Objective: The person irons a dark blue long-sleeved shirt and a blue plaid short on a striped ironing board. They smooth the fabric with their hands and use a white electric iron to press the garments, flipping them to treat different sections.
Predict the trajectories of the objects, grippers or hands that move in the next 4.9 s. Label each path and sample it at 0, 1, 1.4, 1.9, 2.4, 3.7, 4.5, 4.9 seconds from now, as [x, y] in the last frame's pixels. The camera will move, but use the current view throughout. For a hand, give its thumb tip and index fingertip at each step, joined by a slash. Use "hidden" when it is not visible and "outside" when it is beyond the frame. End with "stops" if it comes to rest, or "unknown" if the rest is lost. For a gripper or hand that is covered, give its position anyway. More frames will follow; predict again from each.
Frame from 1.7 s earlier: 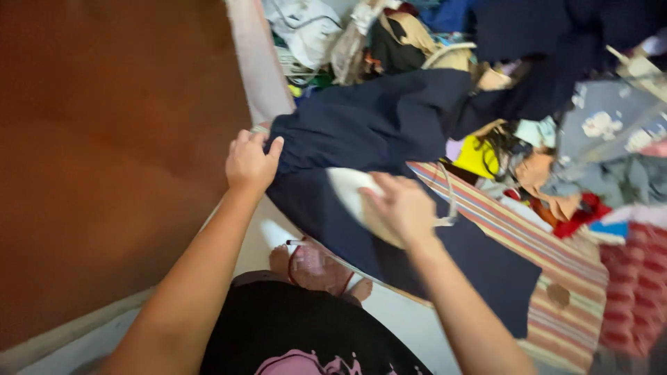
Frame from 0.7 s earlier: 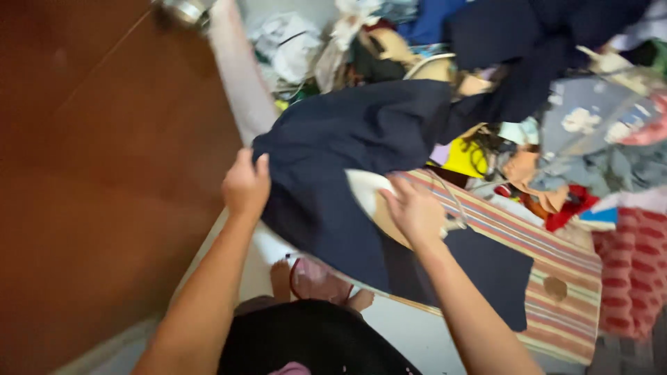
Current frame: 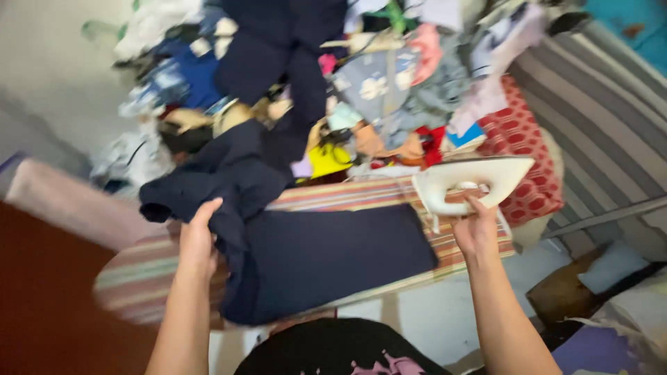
dark navy garment: [276, 234] [354, 229] [511, 251] [644, 235] [649, 175] [488, 44] [476, 63] [476, 63]
left hand: [218, 201]/[214, 192] [398, 214]/[366, 200] [636, 269]/[633, 267] outside outside [495, 7]/[481, 13] [576, 147]/[567, 144] [548, 332]/[536, 327]
right hand: [470, 197]/[476, 183] [460, 215]/[475, 209] [632, 248]/[584, 231] outside outside [540, 0]/outside [542, 72]/[539, 73] [516, 190]/[512, 195]

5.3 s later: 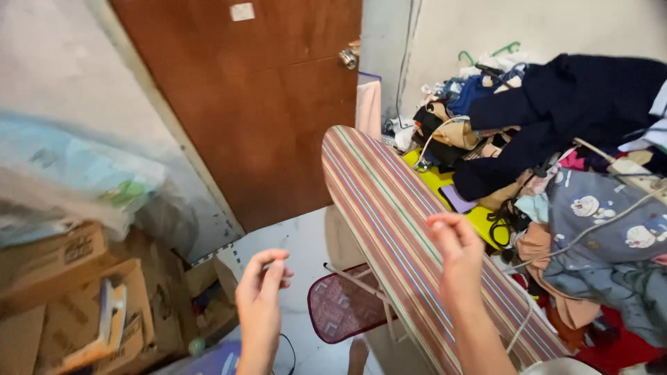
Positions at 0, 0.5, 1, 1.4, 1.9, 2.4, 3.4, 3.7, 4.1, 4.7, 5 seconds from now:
blue plaid shorts: hidden hidden hidden [515, 84] [517, 91] [554, 5] outside [374, 17] [388, 97] [389, 222] [376, 197]
small black object: hidden [499, 67] [487, 69] [500, 66] [528, 60] [548, 72] hidden hidden hidden hidden hidden
left hand: [279, 263]/[285, 257] [401, 167]/[406, 167] [482, 90]/[477, 77] [485, 81]/[491, 89] [502, 93]/[515, 91] outside outside outside [376, 31]/[388, 51] [337, 176]/[338, 173] [340, 173]/[340, 167]
right hand: [437, 226]/[432, 221] [538, 190]/[534, 187] [521, 158]/[518, 157] [499, 91]/[515, 79] [524, 81]/[534, 77] [545, 102]/[564, 80] outside outside [535, 54]/[537, 63] [436, 114]/[455, 105] [403, 197]/[407, 198]

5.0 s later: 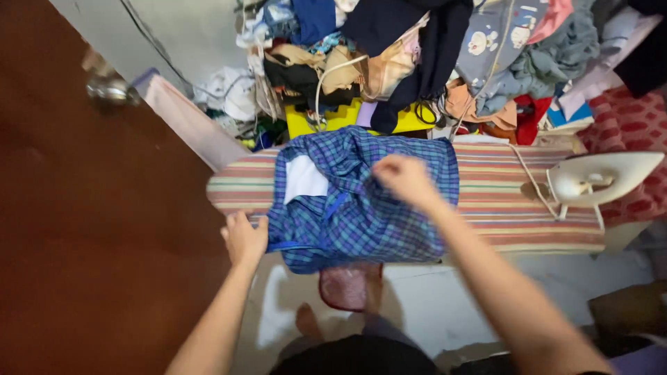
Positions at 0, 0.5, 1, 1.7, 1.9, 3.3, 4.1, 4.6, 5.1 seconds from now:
blue plaid shorts: [360, 200] [362, 192] [367, 184] [381, 218] [389, 216] outside [570, 185] [380, 191] [393, 200]
left hand: [265, 216]/[249, 210] [266, 216]/[264, 217] [310, 235]/[295, 219] [353, 207]/[338, 189] [359, 195]/[345, 179] outside [458, 121]/[437, 135] [293, 201]/[283, 200] [320, 188]/[309, 190]
right hand: [378, 171]/[376, 167] [300, 230]/[307, 228] [286, 195]/[286, 189] [358, 138]/[351, 126] [444, 94]/[438, 76] outside outside [408, 134]/[410, 123] [483, 203]/[495, 209]

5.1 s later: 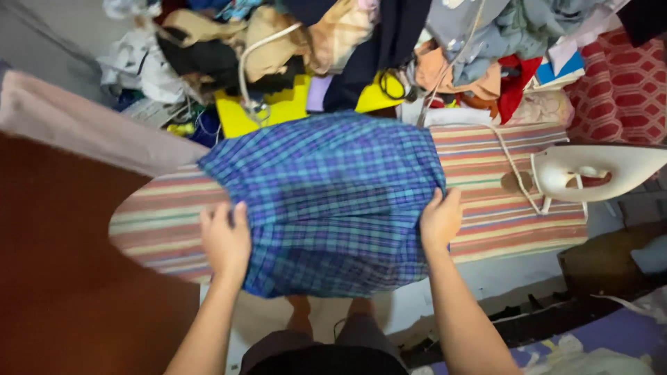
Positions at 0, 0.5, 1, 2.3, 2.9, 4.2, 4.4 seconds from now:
white electric iron: [594, 173] [575, 165] [630, 145] [614, 107] [470, 168] [287, 196] [284, 183]
blue plaid shorts: [328, 206] [408, 189] [426, 141] [321, 192] [350, 195] [336, 197] [345, 193]
left hand: [242, 205]/[232, 208] [396, 124]/[396, 140] [331, 113]/[330, 109] [409, 198]/[406, 190] [267, 207]/[251, 213] [273, 202]/[269, 212] [274, 204]/[270, 214]
right hand: [431, 187]/[444, 192] [547, 186]/[578, 185] [605, 169]/[625, 163] [613, 120]/[626, 98] [457, 156]/[456, 124] [292, 163]/[295, 152] [281, 152]/[283, 139]

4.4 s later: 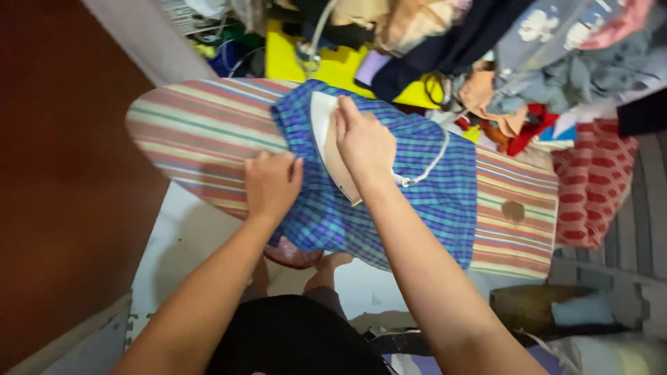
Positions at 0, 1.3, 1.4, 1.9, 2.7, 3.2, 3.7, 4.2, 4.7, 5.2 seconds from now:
white electric iron: [339, 146] [374, 174] [373, 169] [370, 151] [335, 155] [480, 192] [471, 203] [348, 149] [327, 122] [411, 155]
blue plaid shorts: [377, 182] [373, 182] [371, 185] [365, 195] [375, 184] [385, 194] [389, 197] [383, 201] [383, 197] [379, 197]
left hand: [302, 160]/[291, 169] [302, 157]/[290, 168] [303, 158]/[292, 169] [301, 159]/[292, 169] [300, 162]/[290, 171] [308, 173]/[296, 186] [305, 169]/[292, 185] [301, 166]/[290, 181] [301, 165]/[288, 181] [297, 167]/[284, 182]
right hand: [337, 113]/[342, 100] [376, 141]/[380, 131] [372, 137]/[378, 125] [374, 155]/[371, 109] [333, 128]/[336, 115] [491, 169]/[497, 158] [477, 191]/[473, 179] [340, 128]/[339, 118] [320, 93]/[323, 92] [414, 124]/[418, 112]

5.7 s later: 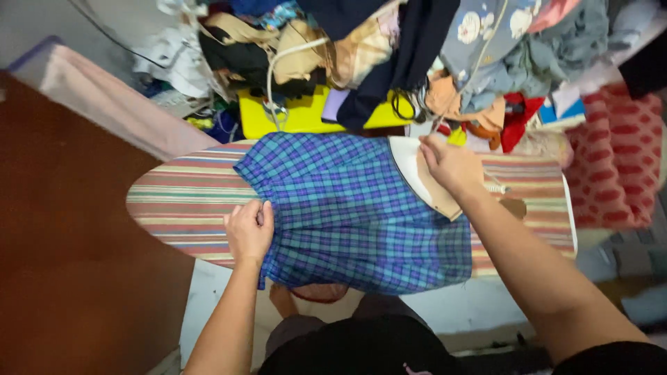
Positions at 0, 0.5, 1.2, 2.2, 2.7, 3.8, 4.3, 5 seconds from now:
white electric iron: [427, 175] [459, 194] [299, 231] [453, 269] [297, 236] [442, 257] [295, 238] [405, 261]
blue plaid shorts: [354, 214] [352, 210] [332, 200] [328, 202] [327, 198] [323, 203] [329, 202] [344, 211]
left hand: [269, 203]/[261, 220] [270, 203]/[264, 201] [246, 191]/[236, 194] [247, 183]/[238, 185] [240, 185]/[233, 189] [246, 183]/[237, 186] [238, 186]/[229, 189] [266, 200]/[246, 194]
right hand: [421, 149]/[422, 143] [453, 174]/[450, 164] [289, 222]/[285, 209] [464, 241]/[469, 234] [291, 235]/[286, 221] [448, 236]/[453, 226] [287, 236]/[281, 223] [397, 258]/[390, 239]

